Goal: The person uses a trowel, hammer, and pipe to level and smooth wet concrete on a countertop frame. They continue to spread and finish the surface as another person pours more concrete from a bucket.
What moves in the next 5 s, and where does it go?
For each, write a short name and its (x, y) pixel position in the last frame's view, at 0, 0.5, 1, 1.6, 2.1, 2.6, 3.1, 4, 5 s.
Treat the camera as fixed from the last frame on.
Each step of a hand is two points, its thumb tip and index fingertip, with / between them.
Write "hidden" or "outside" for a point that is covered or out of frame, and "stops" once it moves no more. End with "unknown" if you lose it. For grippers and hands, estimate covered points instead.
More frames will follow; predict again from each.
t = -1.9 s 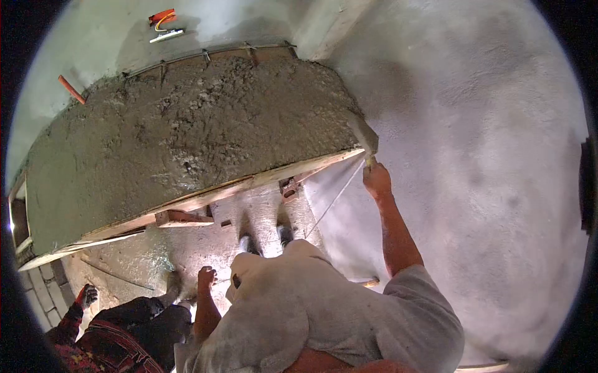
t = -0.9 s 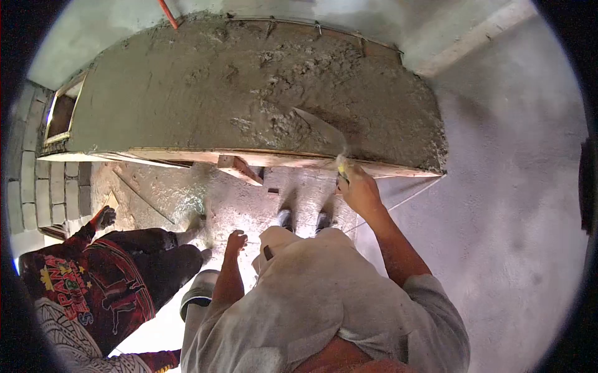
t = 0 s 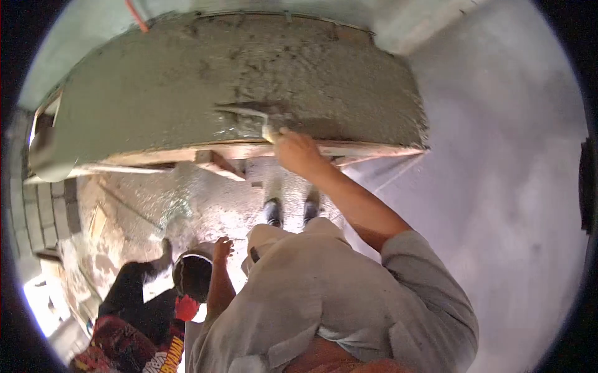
pointed steel trowel: (254, 114) (317, 165) (298, 217) (281, 208) (262, 245) (303, 303) (293, 335) (298, 348) (303, 335)
left hand: (232, 239)/(229, 235) (236, 222)/(235, 215) (306, 238)/(309, 231) (266, 216)/(261, 218) (248, 255)/(243, 252) (286, 309)/(285, 306) (216, 277)/(213, 272) (269, 302)/(266, 296) (280, 292)/(283, 290)
right hand: (278, 141)/(275, 124) (328, 202)/(331, 205) (315, 243)/(310, 238) (309, 304)/(310, 306) (297, 327)/(294, 328) (275, 321)/(274, 319) (294, 342)/(292, 349) (305, 363)/(307, 365) (312, 351)/(312, 353)

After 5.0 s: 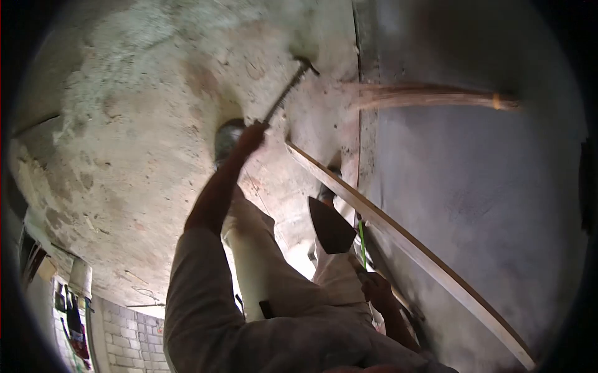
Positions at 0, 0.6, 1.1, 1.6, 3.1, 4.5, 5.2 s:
pointed steel trowel: (336, 235) (252, 309) hidden hidden hidden hidden hidden
claw hammer: (286, 90) (232, 233) hidden hidden hidden hidden hidden
left hand: (262, 130)/(269, 124) outside/(282, 325) unknown
right hand: (364, 277)/(363, 280) outside/(317, 350) unknown

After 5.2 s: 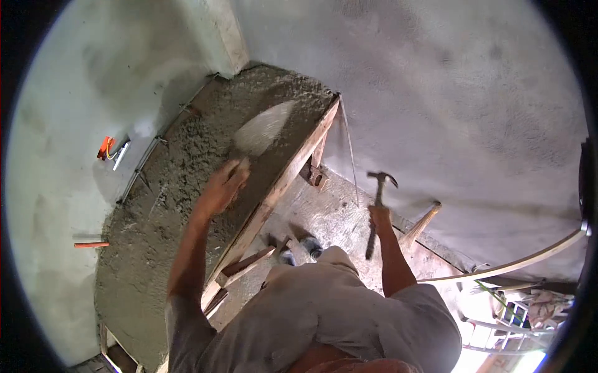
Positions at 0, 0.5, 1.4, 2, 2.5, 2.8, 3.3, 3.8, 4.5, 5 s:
pointed steel trowel: (256, 138) (283, 102) (309, 112) (247, 99) (262, 140) (250, 174) (195, 230) (157, 308) (164, 333) (163, 317)
claw hammer: (377, 202) (401, 271) (390, 248) (384, 246) (381, 245) (374, 216) (336, 186) (281, 198) (221, 163) (218, 113)
left hand: (247, 168)/(245, 166) (278, 111)/(272, 114) (303, 135)/(298, 135) (252, 121)/(249, 117) (264, 168)/(256, 160) (252, 206)/(242, 194) (211, 254)/(200, 247) (177, 317)/(181, 315) (185, 343)/(191, 343) (189, 328)/(191, 326)
right hand: (368, 204)/(370, 209) (392, 271)/(394, 274) (384, 258)/(388, 260) (380, 257)/(383, 259) (377, 256)/(381, 258) (370, 227)/(375, 229) (331, 184)/(331, 193) (279, 209)/(286, 213) (233, 181)/(237, 174) (230, 118)/(229, 109)

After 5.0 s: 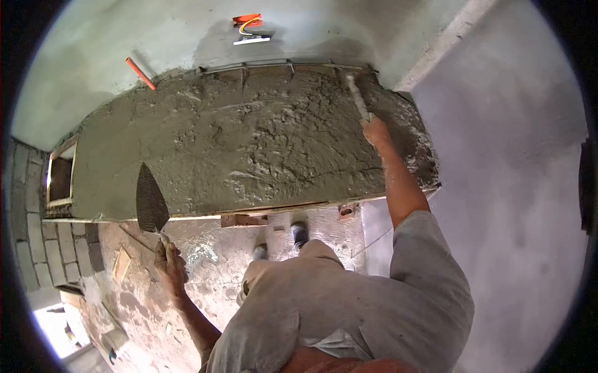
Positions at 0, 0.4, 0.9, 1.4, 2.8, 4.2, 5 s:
pointed steel trowel: (152, 209) (155, 220) (148, 235) (140, 271) (177, 241) (259, 255) (346, 240)
claw hammer: (361, 104) (372, 90) (337, 79) (259, 100) (351, 241) (410, 220) (333, 253)
left hand: (170, 242)/(172, 240) (176, 249)/(180, 250) (169, 264)/(172, 263) (159, 291)/(159, 287) (190, 279)/(189, 272) (269, 297)/(262, 289) (347, 280)/(339, 254)
right hand: (365, 118)/(371, 111) (371, 105)/(375, 99) (342, 100)/(349, 91) (272, 120)/(278, 114) (342, 256)/(349, 254) (408, 213)/(402, 210) (352, 250)/(336, 248)

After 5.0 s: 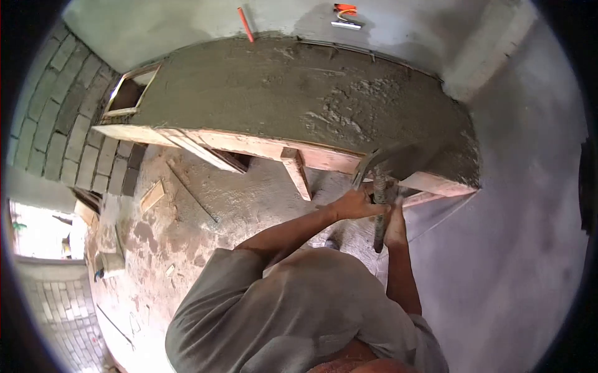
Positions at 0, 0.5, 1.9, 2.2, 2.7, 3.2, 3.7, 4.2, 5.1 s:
pointed steel trowel: (397, 168) (415, 159) (475, 176) (442, 165) (345, 139) (470, 184) (461, 167) (325, 130) (457, 126)
claw hammer: (379, 194) (345, 186) (249, 227) (254, 228) (248, 230) (254, 226) (259, 230) (263, 244) (291, 221)
left hand: (389, 209)/(387, 185) (363, 197)/(365, 182) (253, 237)/(253, 236) (258, 237)/(257, 238) (253, 238)/(251, 240) (258, 236)/(256, 236) (263, 241)/(261, 242) (266, 254)/(264, 254) (296, 230)/(295, 231)
right hand: (397, 195)/(383, 191) (402, 171)/(393, 169) (476, 202)/(477, 197) (445, 177)/(445, 176) (369, 158)/(368, 150) (472, 200)/(473, 199) (468, 180)/(467, 181) (347, 140)/(346, 141) (476, 136)/(476, 134)

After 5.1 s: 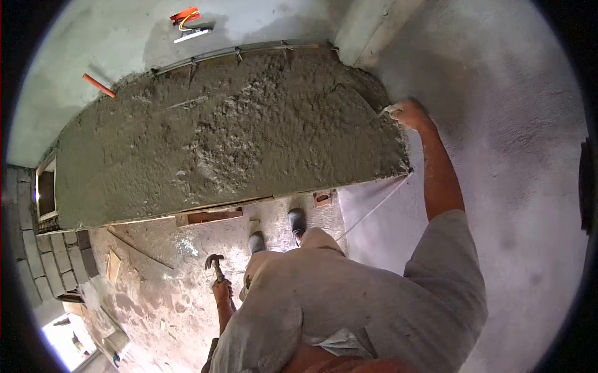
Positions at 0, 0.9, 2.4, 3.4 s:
pointed steel trowel: (363, 108) (371, 105) (201, 172) (374, 120)
claw hammer: (219, 273) (207, 286) (206, 299) (203, 277)
left hand: (227, 279)/(227, 280) (218, 292)/(217, 293) (214, 305)/(215, 305) (211, 285)/(211, 286)
right hand: (391, 114)/(390, 110) (372, 112)/(369, 121) (220, 192)/(223, 184) (388, 122)/(391, 120)

